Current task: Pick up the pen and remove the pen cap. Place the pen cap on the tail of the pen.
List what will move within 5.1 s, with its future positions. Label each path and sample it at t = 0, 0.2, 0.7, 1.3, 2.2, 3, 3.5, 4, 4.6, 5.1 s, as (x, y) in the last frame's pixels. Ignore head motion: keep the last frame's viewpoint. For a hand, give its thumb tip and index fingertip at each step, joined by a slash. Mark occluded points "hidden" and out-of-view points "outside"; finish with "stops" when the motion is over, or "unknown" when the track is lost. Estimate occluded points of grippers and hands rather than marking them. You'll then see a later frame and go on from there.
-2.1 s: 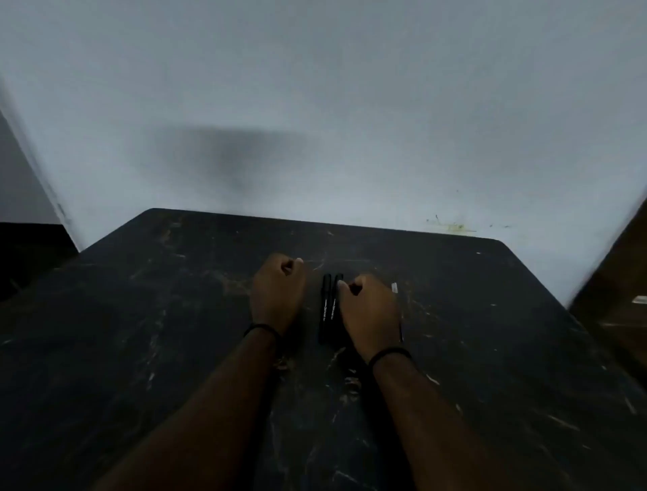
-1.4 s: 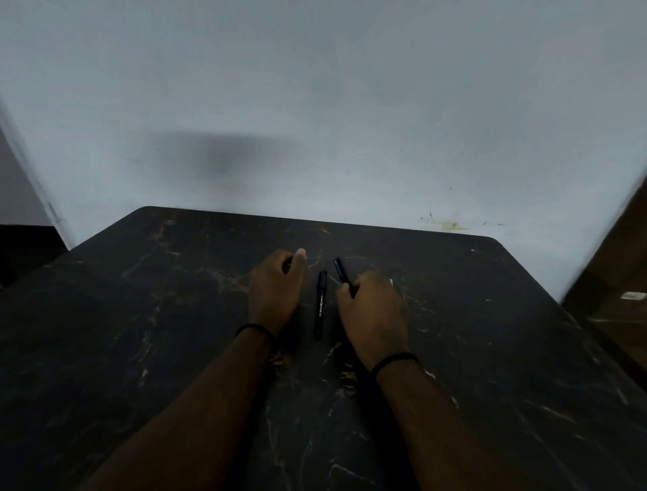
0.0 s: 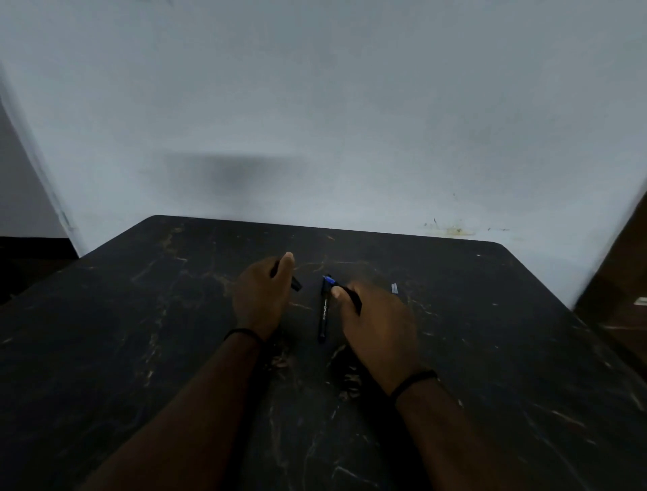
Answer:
black pen barrel: (353, 298) (360, 294) (365, 283) (343, 301) (334, 290) (344, 293) (346, 294) (343, 296) (352, 301) (359, 294)
black pen cap: (291, 280) (272, 278) hidden hidden hidden hidden hidden hidden hidden hidden
black pen grip section with blue tip: (332, 281) (341, 277) (353, 257) (325, 267) (320, 266) (320, 269) (322, 273) (320, 271) (280, 275) hidden
blue ink refill: hidden hidden hidden hidden hidden hidden hidden hidden (331, 285) (341, 273)
left hand: (285, 252)/(285, 284) (279, 266)/(270, 289) (300, 248)/(307, 246) (325, 268)/(345, 259) (318, 262)/(328, 264) (320, 267)/(325, 270) (321, 269)/(328, 272) (320, 268)/(323, 272) (293, 266)/(283, 294) (305, 263)/(289, 269)
right hand: (338, 285)/(348, 304) (345, 281)/(355, 303) (358, 275)/(345, 277) (337, 283)/(323, 300) (341, 280)/(328, 298) (338, 282)/(334, 305) (336, 285)/(335, 306) (332, 287)/(331, 303) (341, 292)/(345, 309) (345, 279)/(346, 295)

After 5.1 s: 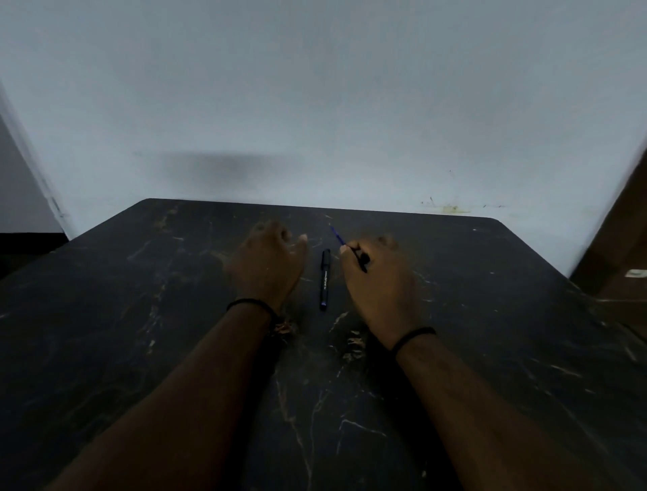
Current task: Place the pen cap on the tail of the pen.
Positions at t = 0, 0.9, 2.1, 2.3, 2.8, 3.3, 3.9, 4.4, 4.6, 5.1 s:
black pen barrel: (360, 259) (342, 246) stops
blue ink refill: (341, 240) (438, 202) (413, 238) (410, 242) (418, 260) (413, 267) hidden hidden hidden hidden
blue ink refill: (398, 280) (398, 280) (398, 280) (398, 280) (398, 280) (398, 280) (398, 280) (376, 279) (368, 277) (382, 243)
blue ink refill: (395, 280) (395, 280) (395, 280) (395, 280) (395, 280) (395, 280) (395, 280) (373, 280) (367, 279) (364, 281)
left hand: (304, 234)/(288, 241) (348, 250)/(342, 251) stops
right hand: (345, 245)/(347, 261) (444, 200)/(436, 201) (423, 244)/(418, 228) (413, 240)/(414, 231) (418, 265)/(426, 256) (411, 269)/(417, 262) (405, 259)/(410, 270) (377, 268)/(392, 272) (370, 268)/(387, 275) (380, 243)/(386, 262)

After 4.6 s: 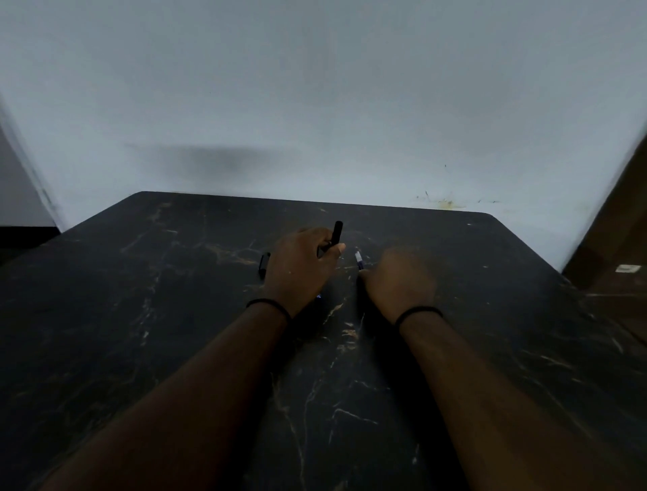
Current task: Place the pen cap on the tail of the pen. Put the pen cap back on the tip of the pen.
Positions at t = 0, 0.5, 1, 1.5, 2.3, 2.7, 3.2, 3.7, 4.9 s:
black pen barrel: (335, 238) (335, 237) (329, 236) (323, 234) (340, 236) (355, 237) (351, 246) (353, 247) (351, 259)
black pen grip section with blue tip: hidden hidden hidden hidden hidden (312, 280) (312, 280) (305, 275) (293, 227)
blue ink refill: (363, 270) (377, 237) (384, 202) (360, 221) (370, 217) (370, 206) (365, 209) (367, 209) (319, 244)
left hand: (341, 242)/(334, 243) (340, 242)/(334, 241) (335, 241)/(327, 245) (327, 237)/(323, 236) (338, 237)/(338, 230) (332, 226)/(328, 236) (305, 243)/(280, 265) (299, 255)/(280, 265) (283, 219)/(293, 225)
right hand: (364, 261)/(381, 268) (375, 236)/(381, 256) (375, 221)/(391, 187) (357, 226)/(358, 209) (362, 219)/(356, 225) (359, 220)/(361, 225) (353, 227)/(356, 234) (355, 227)/(359, 234) (335, 250)/(337, 244)

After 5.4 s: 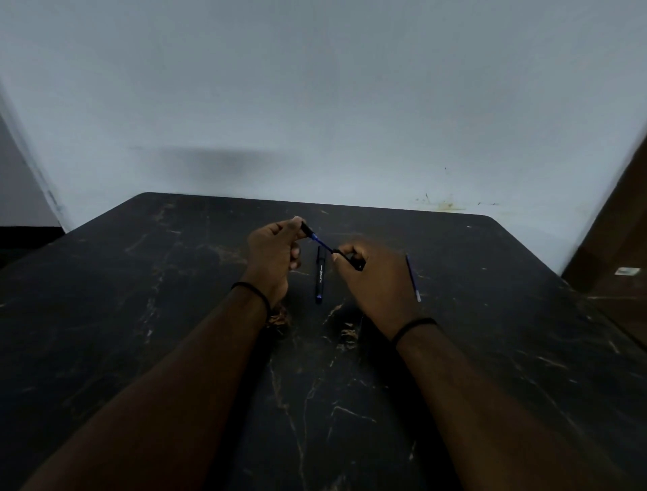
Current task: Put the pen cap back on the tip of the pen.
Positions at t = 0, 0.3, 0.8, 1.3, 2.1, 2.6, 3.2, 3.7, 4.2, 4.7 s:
black pen grip section with blue tip: (306, 229) (317, 234) (325, 237) (323, 236) (320, 235) (321, 236) (319, 235) (317, 234) (315, 229) (311, 230)
left hand: (296, 220)/(305, 229) (308, 223)/(312, 235) (320, 229)/(321, 240) (317, 230)/(319, 239) (316, 228)/(319, 237) (317, 230)/(316, 237) (315, 230)/(315, 237) (313, 228)/(313, 236) (314, 223)/(315, 234) (309, 228)/(319, 232)
right hand: (336, 252)/(336, 255) (335, 255)/(336, 246) (340, 255)/(349, 251) (342, 254)/(346, 257) (340, 258)/(352, 250) (344, 261)/(355, 254) (345, 256)/(352, 254) (341, 255)/(348, 260) (335, 252)/(337, 255) (334, 252)/(333, 271)

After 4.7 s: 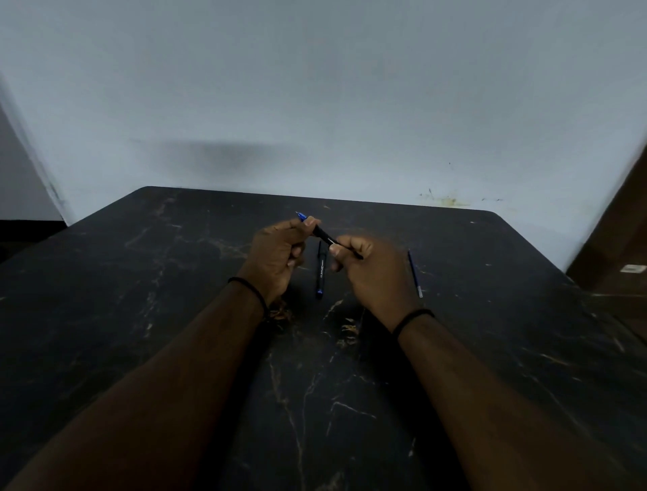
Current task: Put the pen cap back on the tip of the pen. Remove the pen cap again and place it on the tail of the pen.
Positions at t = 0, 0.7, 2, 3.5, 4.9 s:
black pen barrel: (344, 247) (344, 244) (335, 257) (342, 256) (294, 250)
black pen cap: hidden hidden (274, 226) (309, 240) (280, 219)
black pen grip section with blue tip: (311, 225) (317, 218) (300, 238) hidden hidden
black capped pen with blue end: (320, 269) (320, 269) (320, 269) (320, 269) (330, 260)
left hand: (310, 223)/(320, 227) (278, 226)/(256, 233) (269, 212)/(280, 223) (301, 222)/(308, 232) (288, 230)/(290, 252)

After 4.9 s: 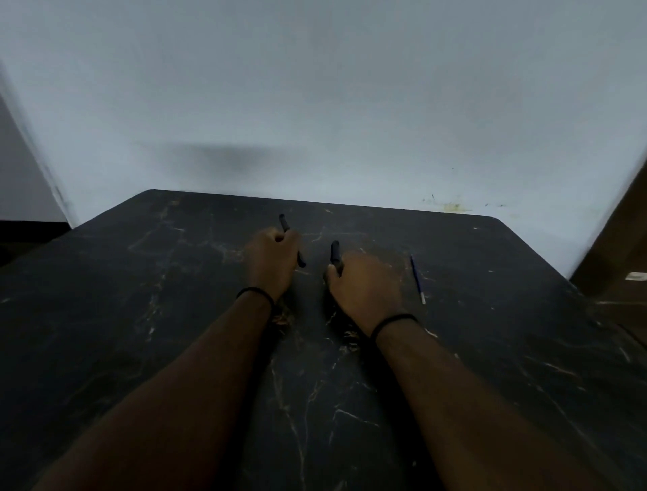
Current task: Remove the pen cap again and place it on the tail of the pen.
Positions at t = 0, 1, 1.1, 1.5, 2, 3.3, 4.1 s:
black pen barrel: (297, 255) (307, 255) (316, 258) (358, 236) (342, 252) (349, 258) (348, 245)
black pen cap: (284, 224) (299, 213) (321, 203) (347, 203) (318, 240) (288, 270) hidden
black pen grip section with blue tip: hidden hidden hidden hidden hidden (327, 243) (336, 218)
black capped pen with blue end: (334, 266) (330, 280) stops
left hand: (291, 235)/(293, 257) (304, 226)/(303, 247) (316, 226)/(313, 246) (355, 236)/(361, 230) (312, 211)/(310, 247) (280, 236)/(270, 260) (307, 207)/(318, 218)
right hand: (330, 259)/(344, 269) (351, 232)/(354, 257) (364, 223)/(362, 253) (358, 218)/(360, 223) (329, 254)/(331, 248) (333, 241)/(357, 276) (351, 233)/(341, 253)

